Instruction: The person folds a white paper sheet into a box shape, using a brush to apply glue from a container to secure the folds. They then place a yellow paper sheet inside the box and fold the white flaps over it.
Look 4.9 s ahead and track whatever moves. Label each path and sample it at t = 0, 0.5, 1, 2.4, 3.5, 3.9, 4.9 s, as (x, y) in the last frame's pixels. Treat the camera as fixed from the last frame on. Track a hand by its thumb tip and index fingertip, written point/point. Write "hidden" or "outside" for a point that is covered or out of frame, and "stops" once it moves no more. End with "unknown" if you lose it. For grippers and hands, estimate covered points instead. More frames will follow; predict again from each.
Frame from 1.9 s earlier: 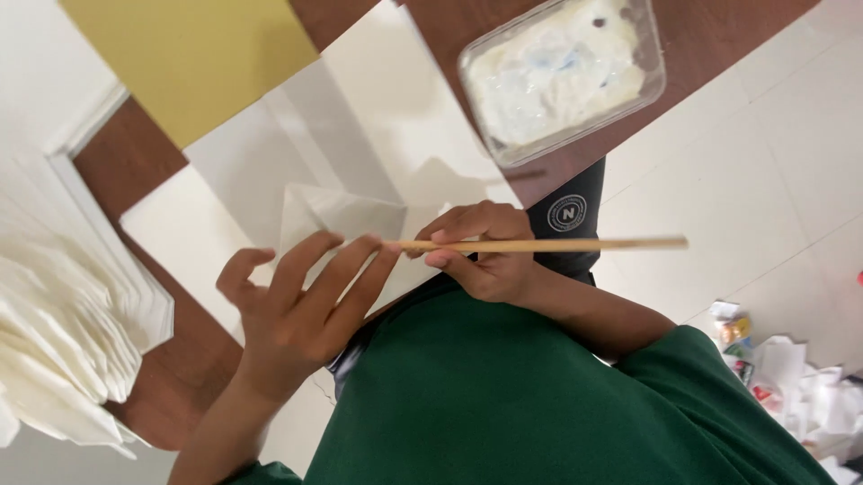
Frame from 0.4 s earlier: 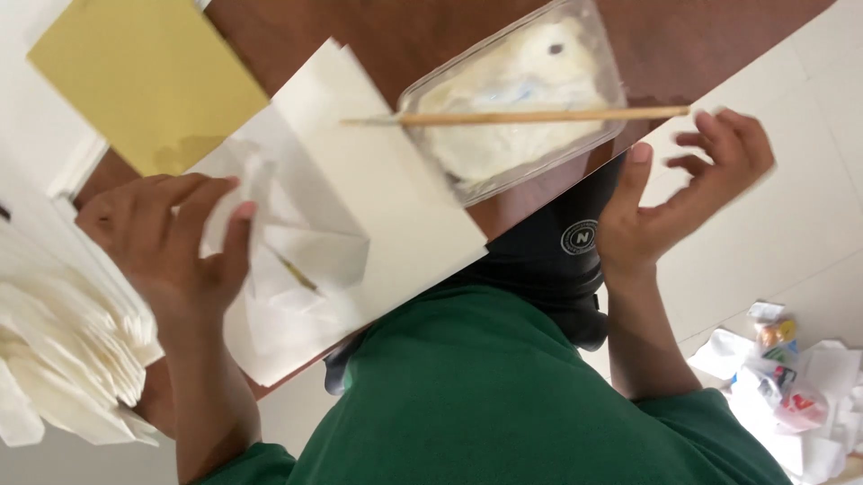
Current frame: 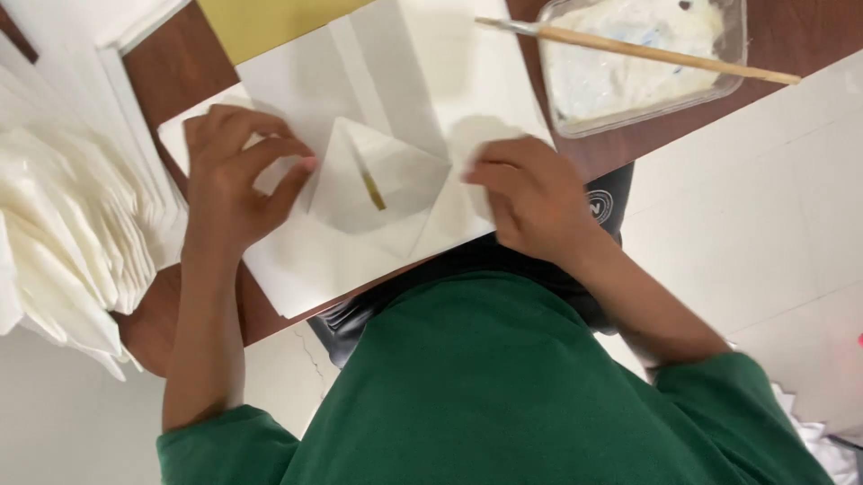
white folded paper bag: (357, 121) (347, 117) (347, 113) (335, 126) stops
left hand: (315, 149)/(304, 157) (324, 168)/(308, 171) (323, 166)/(303, 175) (317, 170)/(314, 171) (317, 171)/(308, 175) (326, 169)/(314, 175) (332, 160)/(305, 174)
right hand: (498, 176)/(468, 177) (380, 147)/(387, 135) (383, 137)/(389, 131) (350, 172)/(353, 156) (355, 192)/(363, 195) (360, 157)/(354, 142) (356, 150)/(360, 143)

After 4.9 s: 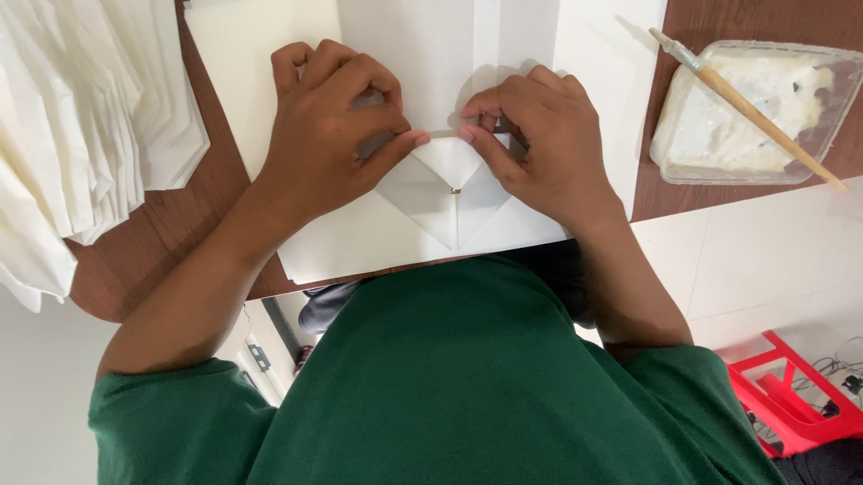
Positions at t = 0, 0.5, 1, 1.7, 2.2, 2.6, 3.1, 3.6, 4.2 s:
white folded paper bag: (449, 92) (451, 87) (451, 83) (452, 92) (449, 103) (451, 122) (467, 128) (460, 138) (461, 135)
left hand: (435, 129)/(392, 133) (432, 125)/(408, 125) (427, 164)/(438, 155) (425, 171)/(433, 173) (431, 183)/(440, 179) (444, 187)/(434, 188) (461, 260)/(457, 264) (391, 225)/(424, 219) (426, 231)/(429, 232)
right hand: (461, 124)/(470, 118) (453, 130)/(473, 99) (484, 186)/(460, 189) (485, 226)/(472, 199) (467, 208)/(461, 177) (468, 205)/(459, 184) (612, 221)/(593, 217) (502, 223)/(496, 231) (512, 235)/(507, 232)

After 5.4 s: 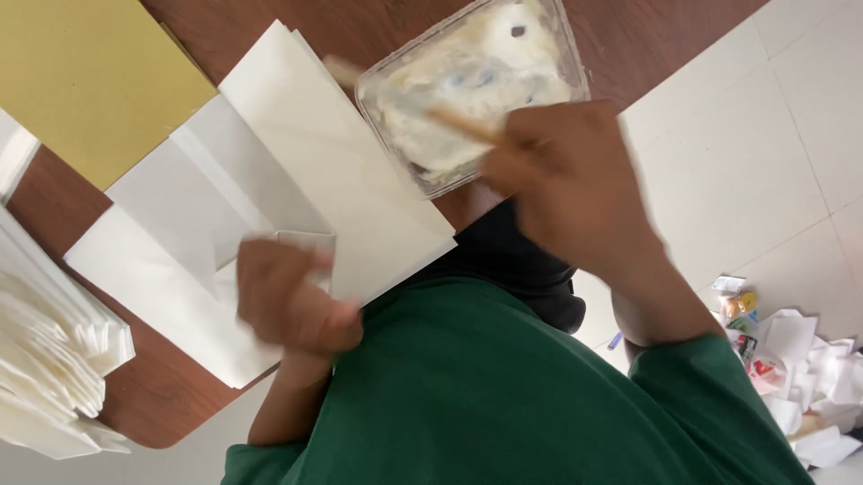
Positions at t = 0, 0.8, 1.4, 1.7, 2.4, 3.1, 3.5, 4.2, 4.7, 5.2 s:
wooden-handled glue brush: (485, 135) (608, 250) (606, 258) (684, 245) (561, 205) (520, 349) (516, 350) (481, 313) (473, 261) (502, 282)
white folded paper bag: (209, 202) (209, 202) (209, 202) (209, 202) (235, 235) (253, 231) stops
left hand: (345, 306)/(323, 254) (491, 182)/(400, 101) (492, 184)/(412, 105) (490, 180)/(394, 90) (229, 303)/(227, 298) (236, 311)/(240, 289) (240, 305)/(242, 285) stops
right hand: (522, 166)/(539, 187) (561, 176)/(561, 175) (561, 194)/(557, 183) (643, 201)/(630, 197) (480, 267)/(477, 252) (323, 385)/(345, 357) (311, 386)/(360, 357) (301, 372)/(326, 351) (311, 320)/(326, 305) (351, 342)/(375, 330)

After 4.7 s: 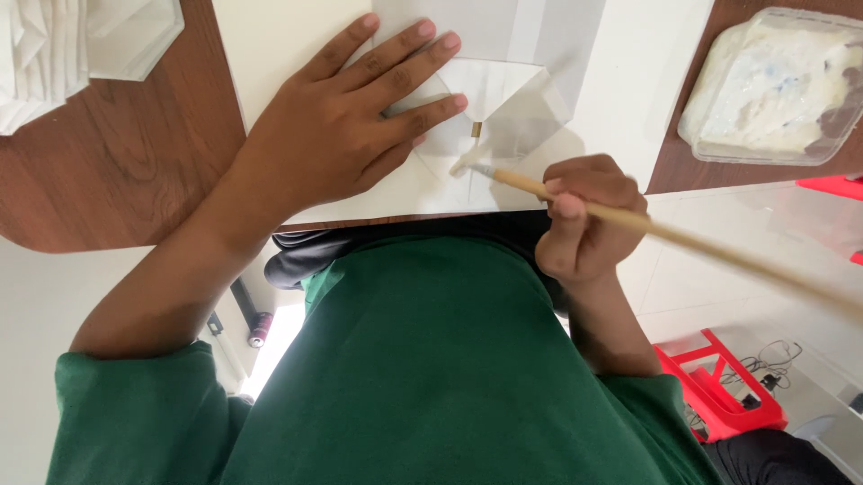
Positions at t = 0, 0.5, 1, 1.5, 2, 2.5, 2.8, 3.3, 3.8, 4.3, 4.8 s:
wooden-handled glue brush: (647, 226) (653, 257) (598, 341) (587, 329) (602, 336) (588, 302) (648, 329) (643, 316) (705, 271) (644, 259) (682, 165)
white folded paper bag: (488, 47) (488, 48) (491, 46) (490, 47) (492, 51) (488, 46) (489, 46) (490, 45) outside stops
left hand: (431, 118)/(464, 96) (427, 117)/(463, 96) (430, 120)/(467, 94) (429, 120)/(465, 94) (430, 120)/(467, 94) (403, 105)/(465, 96) (400, 104)/(465, 97) (405, 109)/(465, 98) (371, 163)/(397, 153) (600, 275)/(582, 259) (723, 113)/(716, 135)
right hand: (568, 192)/(557, 186) (588, 240)/(576, 241) (534, 288)/(537, 262) (556, 281)/(563, 266) (550, 275)/(544, 251) (517, 251)/(500, 226) (567, 276)/(551, 256) (574, 249)/(556, 236) (661, 252)/(667, 245) (622, 259)/(633, 254) (811, 202)/(793, 202)

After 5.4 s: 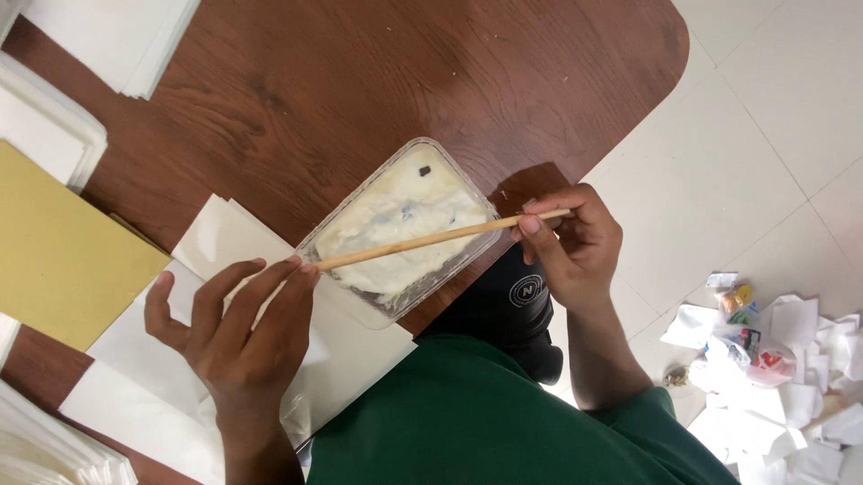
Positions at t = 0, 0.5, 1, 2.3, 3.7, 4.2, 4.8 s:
wooden-handled glue brush: (418, 242) (415, 245) (407, 227) stops
white folded paper bag: (169, 364) (169, 364) (169, 364) (203, 378) (186, 381) (197, 373) (197, 374)
left hand: (305, 255)/(305, 282) (253, 331)/(251, 327) (202, 426)/(204, 421) (268, 427)/(232, 411) (226, 440)/(225, 434) (259, 416)/(232, 418) (250, 418)/(232, 411)
right hand: (527, 217)/(532, 210) (550, 227)/(577, 199) (418, 369)/(416, 366) (289, 432)/(292, 404) (266, 399)/(281, 395) (261, 399)/(275, 397) (256, 400)/(258, 385)

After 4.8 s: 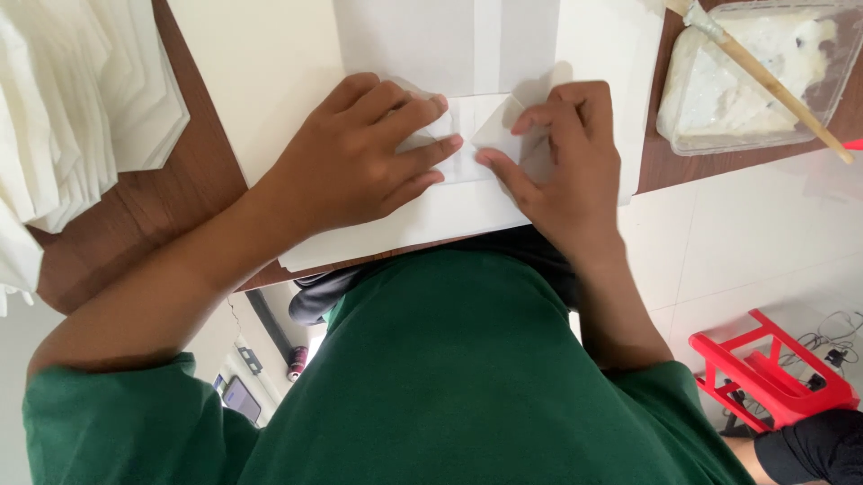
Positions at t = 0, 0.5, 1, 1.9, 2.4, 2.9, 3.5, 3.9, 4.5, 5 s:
white folded paper bag: (448, 65) (446, 65) (449, 63) (483, 54) (459, 166) (398, 393) outside outside (192, 102) outside
yellow cardboard template: hidden hidden hidden outside outside outside (232, 64) outside stops
left hand: (442, 167)/(451, 141) (447, 149)/(443, 142) (451, 171)/(446, 154) (458, 198)/(459, 167) (274, 313)/(208, 242) outside (156, 81)/(3, 65) (354, 41)/outside (362, 270)/(372, 265) outside/(94, 290)
right hand: (477, 148)/(523, 127) (446, 134)/(511, 81) (499, 139)/(503, 152) (500, 216)/(464, 143) (515, 267)/(490, 264) (541, 392)/(541, 379) (755, 202)/(728, 160) (637, 146)/(615, 168) (460, 207)/(450, 173) (440, 94)/(444, 90)

